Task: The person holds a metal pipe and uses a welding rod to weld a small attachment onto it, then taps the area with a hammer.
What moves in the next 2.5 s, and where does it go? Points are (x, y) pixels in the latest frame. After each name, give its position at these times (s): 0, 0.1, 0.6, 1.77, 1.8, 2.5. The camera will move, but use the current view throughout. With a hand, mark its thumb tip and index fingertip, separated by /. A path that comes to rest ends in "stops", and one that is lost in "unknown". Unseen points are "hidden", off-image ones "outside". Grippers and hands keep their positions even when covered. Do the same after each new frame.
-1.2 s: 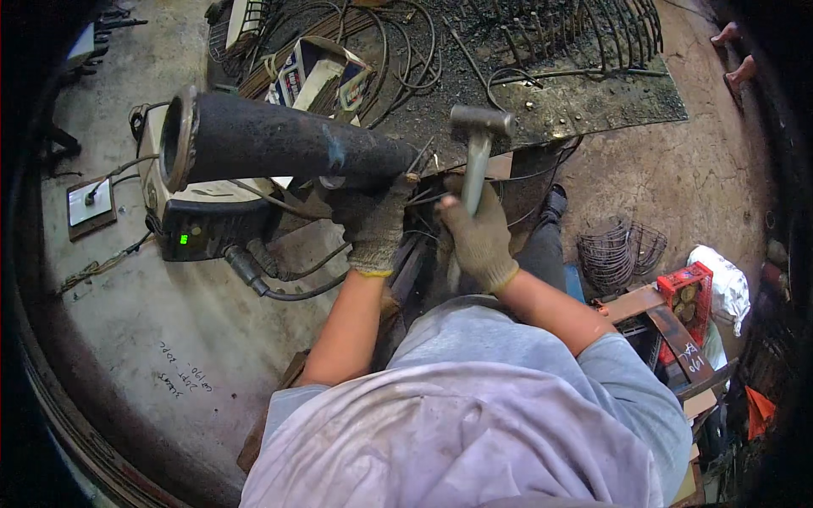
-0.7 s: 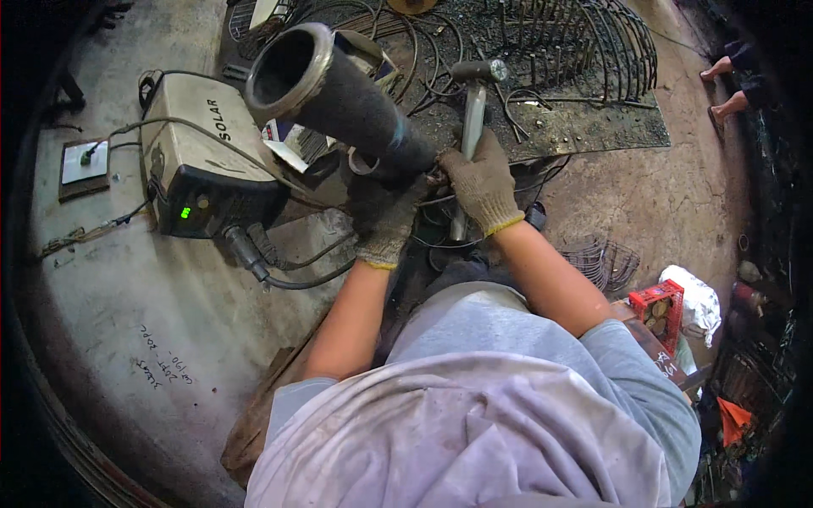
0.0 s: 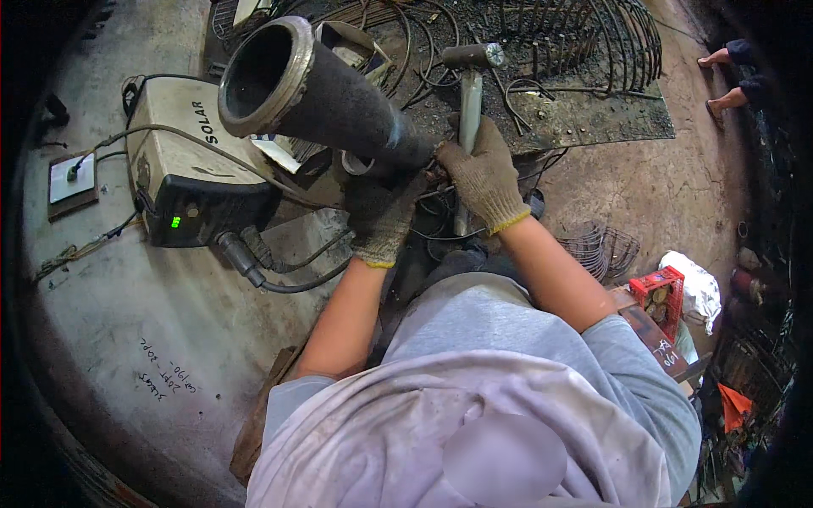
metal hammer: (470, 107) (468, 106) (468, 108) (529, 187) (531, 188) (490, 144)
left hand: (433, 176)/(407, 152) (433, 174)/(409, 151) (428, 171)/(411, 154) (413, 178)/(390, 163) (414, 178)/(392, 163) (424, 172)/(396, 152)
right hand: (443, 146)/(461, 126) (444, 146)/(463, 125) (443, 146)/(462, 127) (485, 209)/(474, 208) (481, 208)/(471, 208) (461, 172)/(460, 167)

